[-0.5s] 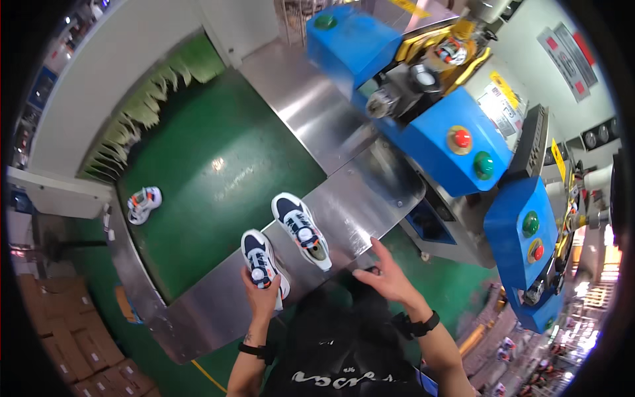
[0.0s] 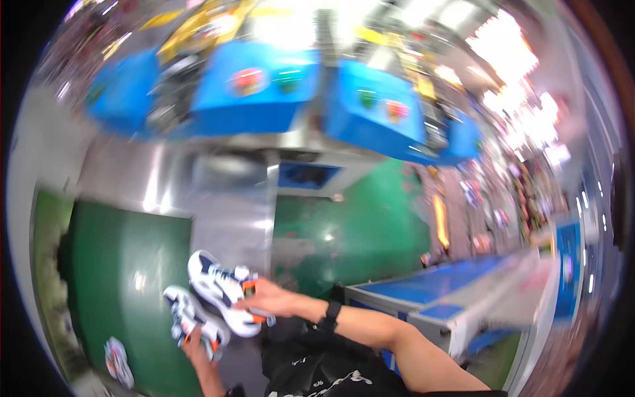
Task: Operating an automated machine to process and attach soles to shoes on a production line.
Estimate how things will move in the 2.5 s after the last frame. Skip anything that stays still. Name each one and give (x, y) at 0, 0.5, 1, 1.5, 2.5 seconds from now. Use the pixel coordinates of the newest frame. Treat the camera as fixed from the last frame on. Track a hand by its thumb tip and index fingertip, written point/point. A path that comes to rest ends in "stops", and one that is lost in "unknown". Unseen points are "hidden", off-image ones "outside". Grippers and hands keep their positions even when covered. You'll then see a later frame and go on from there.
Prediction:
white and navy sneaker: (195, 321) (432, 368) (472, 372) hidden hidden
white and navy sneaker: (228, 292) (461, 394) outside hidden hidden
white and navy sneaker: (118, 362) (118, 362) (118, 362) (118, 362) (167, 274)
left hand: (202, 326)/(191, 317) (421, 381)/(425, 357) (456, 383)/(469, 372) (158, 336)/(151, 334) (144, 332)/(128, 325)
right hand: (236, 305)/(234, 295) outside (456, 392)/(466, 390) (207, 319)/(198, 303) (194, 289)/(195, 274)

